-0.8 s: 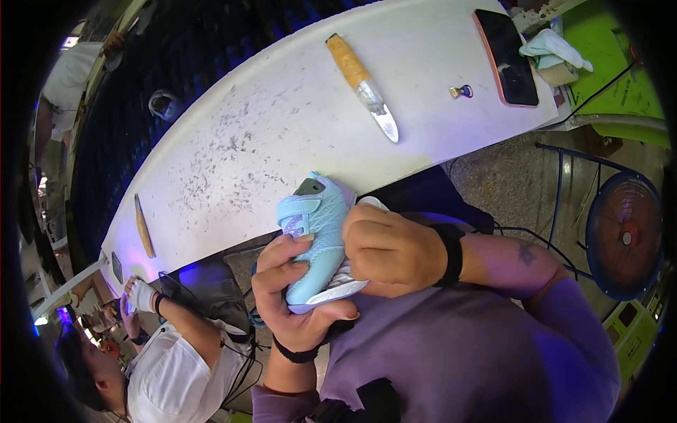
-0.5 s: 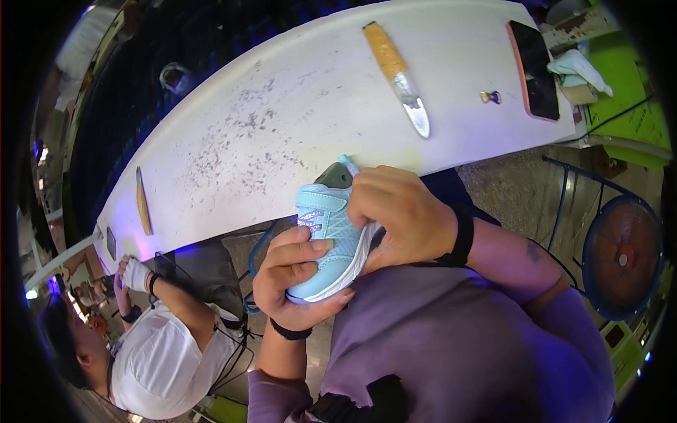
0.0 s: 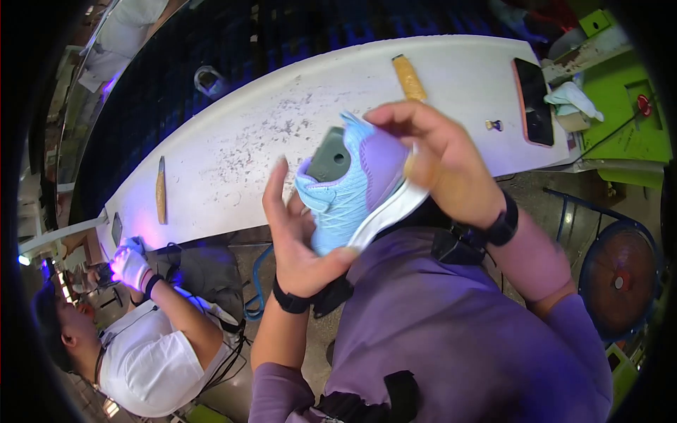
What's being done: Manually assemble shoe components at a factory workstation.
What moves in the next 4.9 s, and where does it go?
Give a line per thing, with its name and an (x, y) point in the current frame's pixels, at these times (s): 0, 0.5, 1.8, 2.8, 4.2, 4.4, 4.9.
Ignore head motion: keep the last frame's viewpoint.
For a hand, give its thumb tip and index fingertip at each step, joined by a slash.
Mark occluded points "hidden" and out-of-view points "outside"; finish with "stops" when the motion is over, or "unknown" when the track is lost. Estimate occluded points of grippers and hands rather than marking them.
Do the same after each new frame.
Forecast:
light blue and purple sneaker with white sole: (358, 185) (321, 183) (341, 214) hidden hidden hidden hidden
left hand: (359, 240)/(310, 183) (348, 206)/(317, 173) (358, 250)/(315, 210) (348, 180)/(328, 169) (347, 166)/(333, 152) (350, 172)/(334, 153) (352, 188)/(329, 162)
right hand: (399, 159)/(376, 138) (334, 206)/(312, 177) (365, 228)/(343, 176) unknown

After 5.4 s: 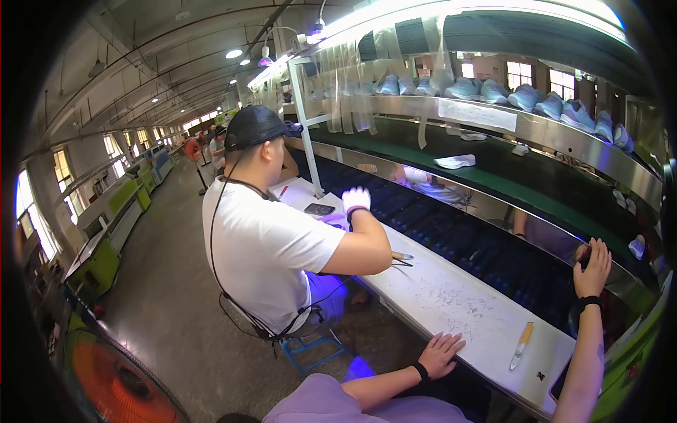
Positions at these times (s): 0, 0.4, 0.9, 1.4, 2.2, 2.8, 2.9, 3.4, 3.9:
left hand: (453, 363)/(464, 340) (450, 368)/(462, 346) (474, 393)/(489, 366) (493, 389)/(488, 391) (506, 309)/(507, 313) (521, 313)/(517, 317) (520, 307)/(516, 312) (528, 316)/(522, 317) (528, 323)/(523, 322)
right hand: (585, 265)/(595, 239) (585, 265)/(596, 242) (528, 338)/(533, 324) (512, 328)/(518, 319) (468, 373)/(472, 354) (460, 374)/(474, 361) (464, 375)/(476, 363) (473, 366)/(479, 360) (475, 360)/(477, 358)

